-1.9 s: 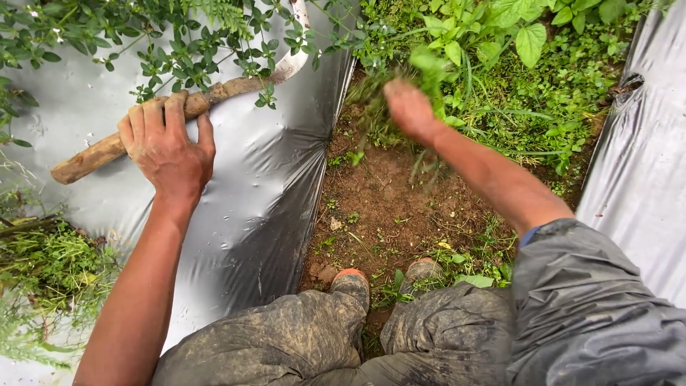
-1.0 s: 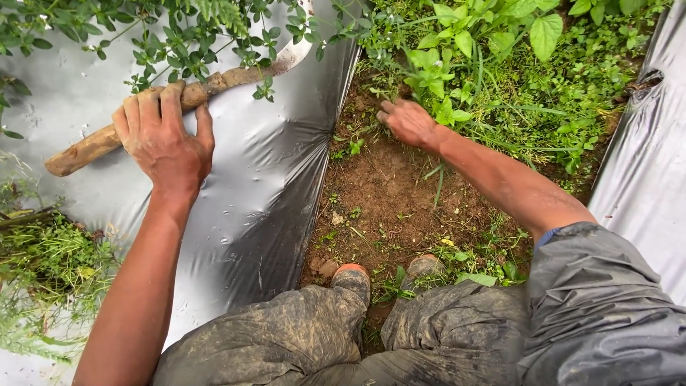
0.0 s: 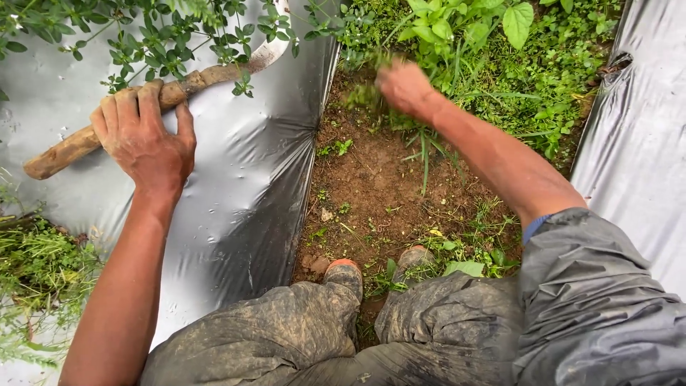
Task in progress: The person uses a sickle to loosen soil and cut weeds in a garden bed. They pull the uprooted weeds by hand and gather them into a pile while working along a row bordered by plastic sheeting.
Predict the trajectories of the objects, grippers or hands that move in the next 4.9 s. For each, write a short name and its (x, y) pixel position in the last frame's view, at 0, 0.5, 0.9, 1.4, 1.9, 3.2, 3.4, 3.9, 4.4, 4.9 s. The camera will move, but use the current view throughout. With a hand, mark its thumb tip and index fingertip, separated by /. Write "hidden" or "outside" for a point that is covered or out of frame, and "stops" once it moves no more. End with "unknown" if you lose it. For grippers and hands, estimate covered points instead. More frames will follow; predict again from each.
bunch of uprooted weeds: (397, 107) (405, 136) (408, 145) (404, 164) stops
left hand: (178, 105)/(156, 87) (179, 105)/(157, 89) (178, 104)/(158, 88) (178, 102)/(158, 86) (179, 105)/(157, 87) (202, 99)/(165, 94) stops
right hand: (387, 88)/(393, 85) (384, 147)/(387, 132) (368, 121)/(361, 101) (375, 122)/(380, 128) (376, 116)/(381, 128) (337, 151)/(348, 155) (372, 148)/(381, 148) (335, 140)/(342, 153) (337, 150)/(333, 141) (376, 101)/(379, 106)

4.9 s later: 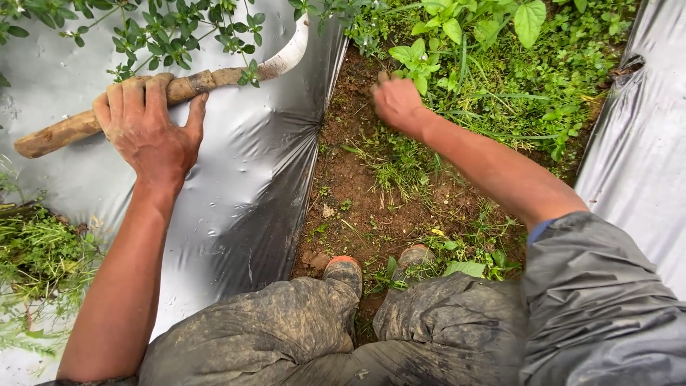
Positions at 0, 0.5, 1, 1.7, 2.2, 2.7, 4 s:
sickle with wooden handle: (197, 83) (201, 86) (309, 115) (329, 168) (350, 142) (353, 155) (354, 128)
small leafy weed: (415, 63) (415, 63) (415, 63) (415, 63) (430, 73) (427, 95) (419, 117)
left hand: (204, 89)/(165, 85) (206, 92)/(166, 88) (311, 140)/(287, 135) (334, 183)/(329, 191) (358, 160)/(344, 169) (357, 169)/(347, 179) (359, 150)/(349, 158)
right hand: (380, 96)/(382, 101) (389, 146)/(377, 130) (397, 162)/(400, 157) (422, 178)/(419, 157) (430, 178)/(422, 158) (427, 184)/(423, 161) (430, 185)/(426, 168)

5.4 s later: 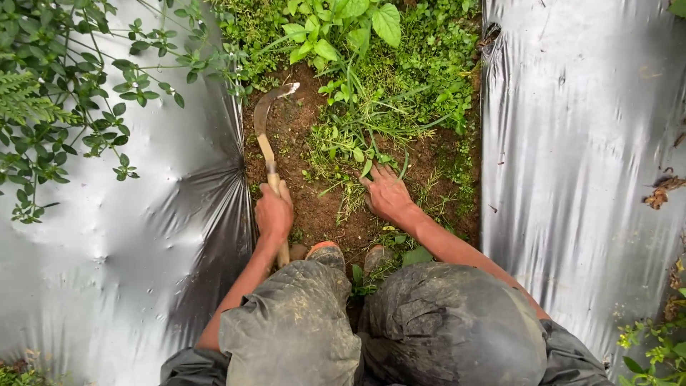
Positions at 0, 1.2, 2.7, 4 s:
sickle with wooden handle: (271, 168) (304, 179) (293, 181) (294, 174)
bunch of uprooted weeds: (348, 155) (348, 155) (368, 164) (373, 167)
left hand: (289, 190)/(282, 200) (307, 193)/(304, 200) (297, 199)/(292, 205) (297, 194)/(291, 200)
right hand: (370, 189)/(359, 179) (370, 198)/(362, 181) (343, 210)/(347, 185) (345, 223)/(346, 190)

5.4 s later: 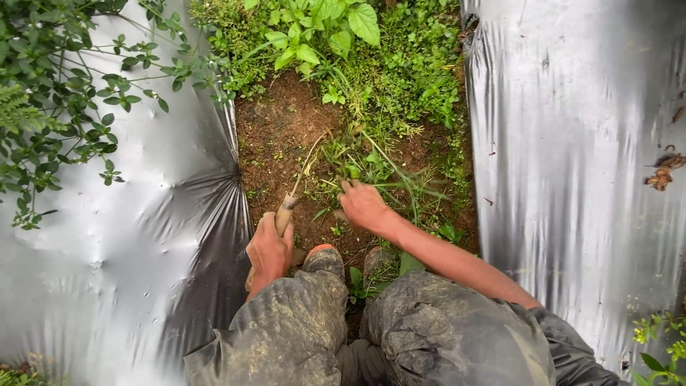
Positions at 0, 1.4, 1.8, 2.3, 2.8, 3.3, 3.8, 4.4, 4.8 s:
sickle with wooden handle: (289, 202) (280, 185) (286, 204) (280, 202) (261, 214) (273, 190) (277, 186) (316, 199) (271, 180)
bunch of uprooted weeds: (362, 172) (335, 184) stops
left hand: (288, 222)/(276, 216) (294, 205)/(285, 211) (298, 220)/(286, 228) (294, 219)/(279, 223) (277, 228)/(269, 236) (286, 205)/(282, 213) (293, 203)/(290, 210) (313, 217)/(305, 221) (284, 198)/(278, 206)
right hand: (335, 215)/(344, 197) (342, 229)/(341, 193) (341, 227)/(340, 192) (341, 227)/(340, 193) (340, 227)/(339, 193) (340, 229)/(338, 194) (345, 227)/(341, 196) (349, 226)/(342, 196) (358, 220)/(344, 191)

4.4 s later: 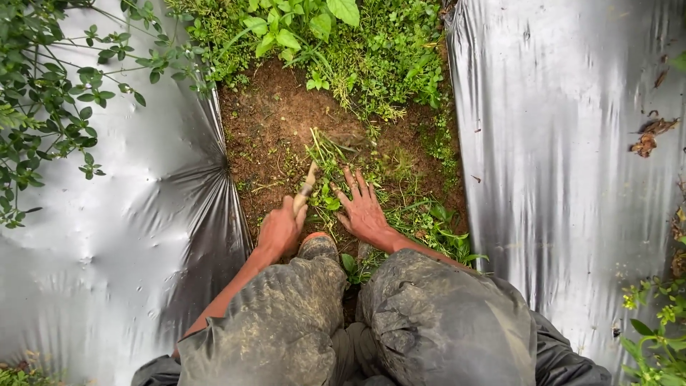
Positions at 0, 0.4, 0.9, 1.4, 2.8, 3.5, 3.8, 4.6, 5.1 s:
sickle with wooden handle: (305, 190) (259, 174) (281, 173) (268, 172) (299, 176) (302, 191) (282, 178) (253, 190) (265, 205)
bunch of uprooted weeds: (330, 177) (330, 177) (330, 177) (330, 177) (330, 177) (330, 177) (330, 177) (330, 177) (384, 213)
left hand: (303, 208)/(295, 213) (273, 191)/(268, 199) (291, 188)/(289, 196) (279, 190)/(274, 196) (305, 197)/(298, 202) (299, 210)/(292, 211) (294, 197)/(290, 203) (265, 208)/(260, 215) (283, 227)/(269, 229)
right hand: (340, 216)/(330, 186) (349, 209)/(333, 181) (349, 212)/(333, 185) (349, 214)/(335, 189) (350, 214)/(336, 190) (349, 214)/(339, 194) (351, 211)/(339, 194) (339, 155)/(336, 131) (375, 222)/(380, 196)

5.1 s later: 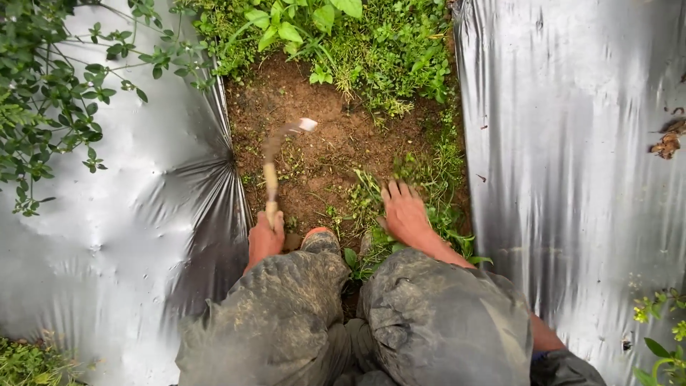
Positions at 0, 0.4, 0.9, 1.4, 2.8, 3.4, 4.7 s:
sickle with wooden handle: (271, 194) (274, 188) (238, 179) (263, 112) (219, 136) (262, 101) (273, 109)
tall broad-leaved weed: (307, 13) (307, 13) (307, 13) (307, 13) (307, 13) outside (363, 25)
left hand: (287, 217)/(275, 217) (284, 214)/(270, 218) (252, 207)/(238, 210) (271, 137)/(262, 140) (234, 149)/(226, 154) (270, 118)/(269, 125) (283, 123)/(280, 134)
right hand: (379, 215)/(386, 189) (392, 210)/(401, 210) (399, 220)/(403, 214) (401, 229)/(414, 216) (276, 77)/(268, 74) (311, 35)/(321, 34) (333, 55)/(334, 60)

